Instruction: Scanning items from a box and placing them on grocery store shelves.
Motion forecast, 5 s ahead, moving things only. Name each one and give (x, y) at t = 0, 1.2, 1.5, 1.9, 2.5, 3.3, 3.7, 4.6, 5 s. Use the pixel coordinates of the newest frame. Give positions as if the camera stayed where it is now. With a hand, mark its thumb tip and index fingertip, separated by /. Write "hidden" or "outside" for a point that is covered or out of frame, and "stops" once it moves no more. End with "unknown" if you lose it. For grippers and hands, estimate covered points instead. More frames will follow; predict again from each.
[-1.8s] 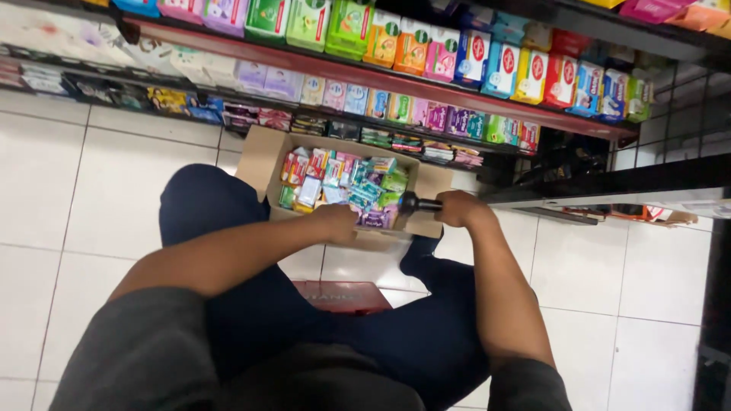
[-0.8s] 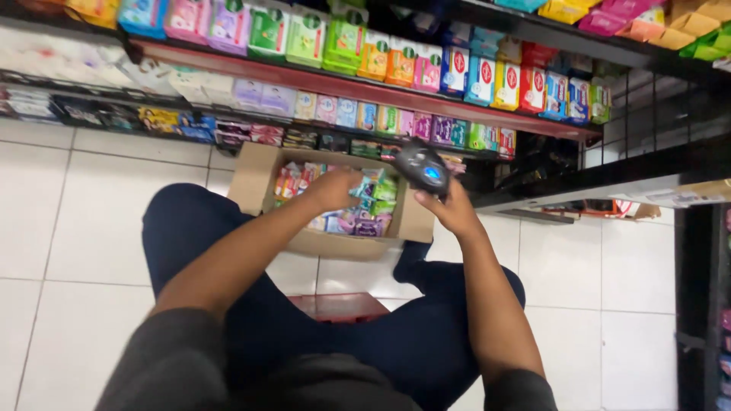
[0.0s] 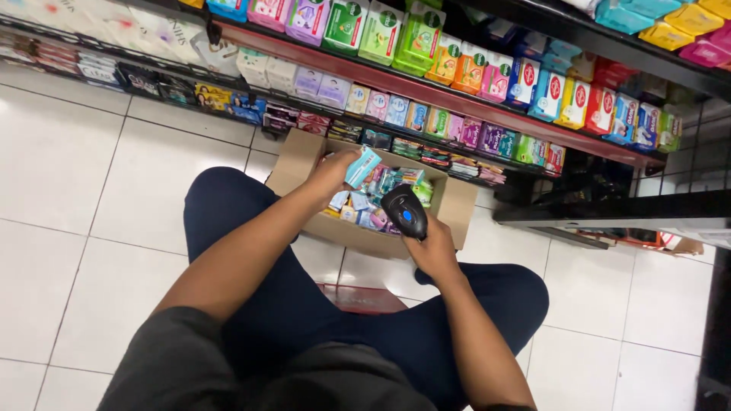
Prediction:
black handheld barcode scanner: (405, 212) (392, 217) (396, 209) (397, 201) (385, 195) (383, 195) (383, 196) (388, 190) (410, 210)
teal soap packet: (362, 167) (375, 174) (415, 187) (487, 177) (527, 156) (540, 146) (539, 143) (476, 122) (476, 122)
left hand: (357, 154)/(370, 161) (385, 178)/(381, 163) (392, 171)/(397, 179) (399, 192)/(398, 190) (388, 186)/(385, 186) (386, 188)/(382, 187) (387, 189)/(383, 187) (378, 170)/(383, 172) (346, 205)/(345, 202)
right hand: (405, 234)/(408, 212) (395, 238)/(394, 212) (399, 227)/(403, 201) (434, 215)/(445, 184) (508, 169)/(518, 166) (505, 154)/(507, 150) (502, 160)/(501, 148) (407, 216)/(401, 192) (430, 232)/(429, 223)

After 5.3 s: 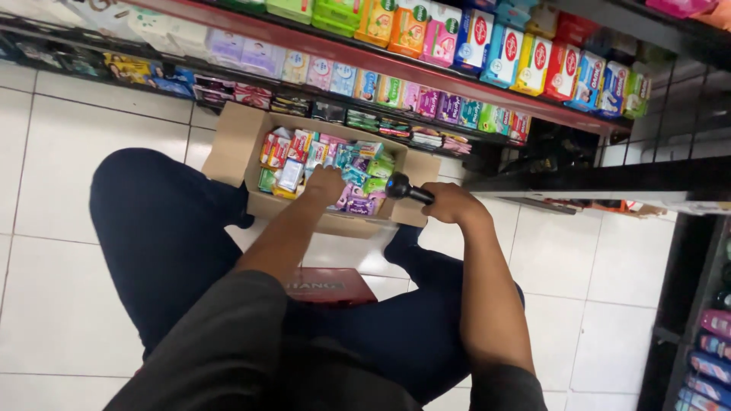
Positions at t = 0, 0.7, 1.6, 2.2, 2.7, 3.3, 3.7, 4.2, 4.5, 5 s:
black handheld barcode scanner: (404, 188) (412, 189) (390, 183) (390, 183) (385, 192) (378, 192) (379, 180) (374, 178) stops
teal soap packet: hidden (346, 152) (348, 152) (348, 153) (348, 149) (377, 160) (433, 142) (498, 117) stops
left hand: (335, 188)/(335, 186) (350, 158)/(352, 144) (348, 132)/(365, 148) (348, 132)/(365, 148) (356, 142)/(357, 138) (381, 163)/(373, 150) (377, 163)/(360, 136) (370, 164)/(361, 142) (370, 167)/(362, 147) (367, 167)/(361, 149)
right hand: (425, 212)/(424, 199) (409, 216)/(404, 198) (399, 205)/(395, 181) (399, 204)/(396, 182) (397, 209)/(389, 182) (392, 207)/(382, 173) (431, 185)/(433, 154) (485, 135)/(494, 118) (475, 137)/(489, 115) (469, 141)/(494, 108)

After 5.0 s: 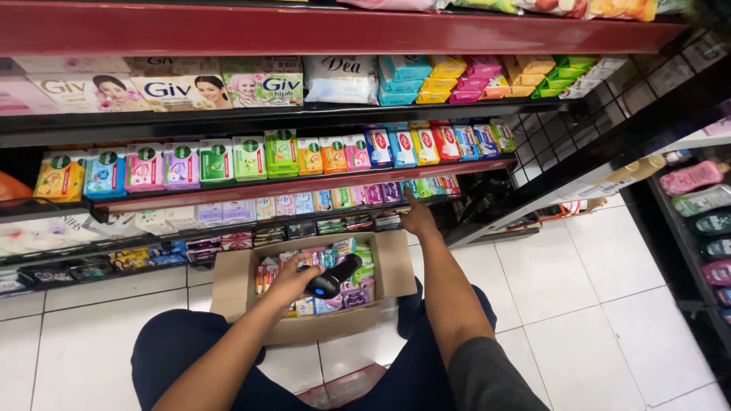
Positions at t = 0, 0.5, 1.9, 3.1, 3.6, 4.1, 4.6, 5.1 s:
black handheld barcode scanner: (330, 280) (331, 282) (357, 275) (349, 285) (339, 284) (340, 283) (333, 297) (339, 281)
purple soap packet: hidden hidden hidden (300, 267) (297, 267) (297, 265) (322, 264) (356, 244)
left hand: (321, 269)/(313, 256) (320, 265)/(322, 258) (338, 295)/(334, 289) (290, 246)/(316, 254) (293, 247)/(314, 256) (291, 248)/(316, 257) (320, 260)/(318, 252) (337, 271)/(340, 273)
right hand: (400, 214)/(407, 184) (362, 279)/(338, 243) (370, 283)/(363, 272) (358, 299)/(351, 281) (352, 297)/(344, 277) (349, 295)/(343, 277) (342, 309)/(326, 280) (359, 290)/(351, 252)

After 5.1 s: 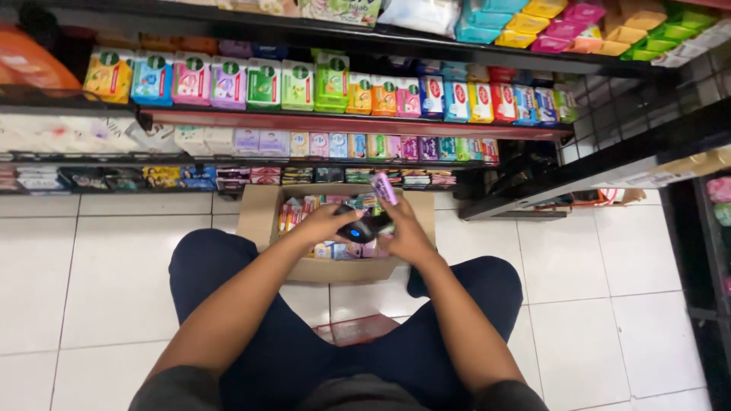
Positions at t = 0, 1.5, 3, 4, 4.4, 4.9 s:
black handheld barcode scanner: (360, 226) (351, 227) (391, 237) (385, 209) (380, 227) (359, 237)
purple soap packet: (385, 190) (430, 157) stops
white and teal soap box: hidden hidden hidden (332, 191) (316, 203) (322, 204)
left hand: (360, 215)/(362, 219) (349, 216)/(345, 222) (359, 226)/(367, 211) (338, 186)/(331, 172) (337, 205)/(315, 186) (319, 192)/(322, 189)
right hand: (379, 237)/(378, 198) (433, 159)/(429, 164) (400, 251)/(405, 239) (395, 228)/(397, 209) (393, 250)/(390, 229) (369, 253)/(367, 233)

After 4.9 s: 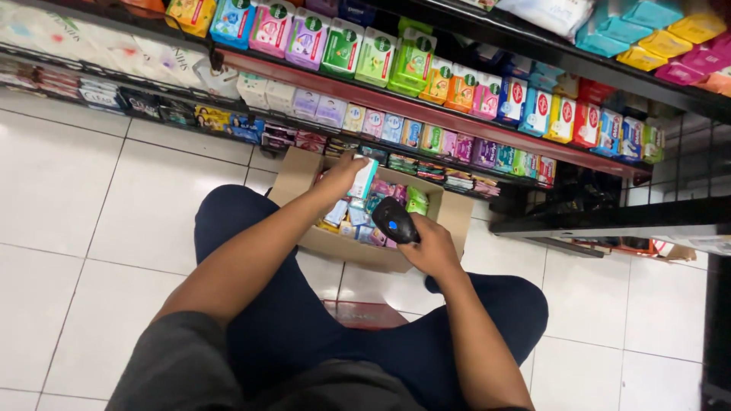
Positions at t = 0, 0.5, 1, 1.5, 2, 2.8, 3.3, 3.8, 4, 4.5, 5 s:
black handheld barcode scanner: (395, 221) (392, 223) (394, 221) (386, 231) (379, 235) (415, 219) (410, 200) (407, 202) stops
white and teal soap box: (363, 177) (365, 179) (365, 178) (367, 171) (397, 193) (480, 203) (554, 186) (547, 181) (551, 181) stops
left hand: (365, 164)/(367, 162) (366, 160)/(368, 160) (365, 159)/(367, 159) (369, 147)/(368, 153) (400, 182)/(407, 184) (416, 240)/(415, 212) (411, 210)/(402, 197) (409, 211)/(403, 199) (410, 213)/(402, 201) stops
right hand: (401, 241)/(404, 219) (395, 241)/(399, 217) (398, 239)/(402, 216) (396, 250)/(398, 218) (392, 254)/(388, 228) (468, 230)/(472, 215) (541, 191)/(554, 189) (542, 182)/(552, 182) (545, 185)/(551, 180) (536, 182)/(541, 178) (536, 186)/(538, 180)

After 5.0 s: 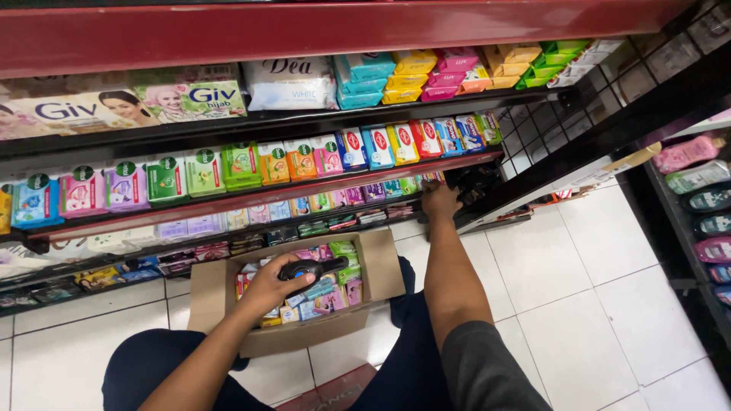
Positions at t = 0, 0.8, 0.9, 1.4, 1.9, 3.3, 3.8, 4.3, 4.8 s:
black handheld barcode scanner: (307, 271) (318, 277) (323, 281) (350, 265) (341, 260) (325, 274) (325, 273) (324, 276) (308, 300)
white and teal soap box: (432, 179) (389, 191) stops
lime green soap packet: hidden hidden hidden (337, 274) (329, 272) (281, 249) (280, 252) (278, 253) (301, 267)
left hand: (311, 278)/(305, 271) (319, 286)/(322, 267) (324, 291)/(323, 273) (332, 298)/(330, 290) (328, 280)/(324, 272) (271, 254)/(282, 241) (270, 256)/(281, 240) (274, 260)/(279, 241) (300, 271)/(305, 262)
right hand: (424, 188)/(424, 182) (337, 300)/(322, 253) (339, 295)/(326, 269) (368, 276)/(367, 265) (357, 273)/(354, 260) (338, 289)/(329, 270) (339, 289)/(329, 270) (339, 290)/(330, 273) (331, 309)/(303, 282)

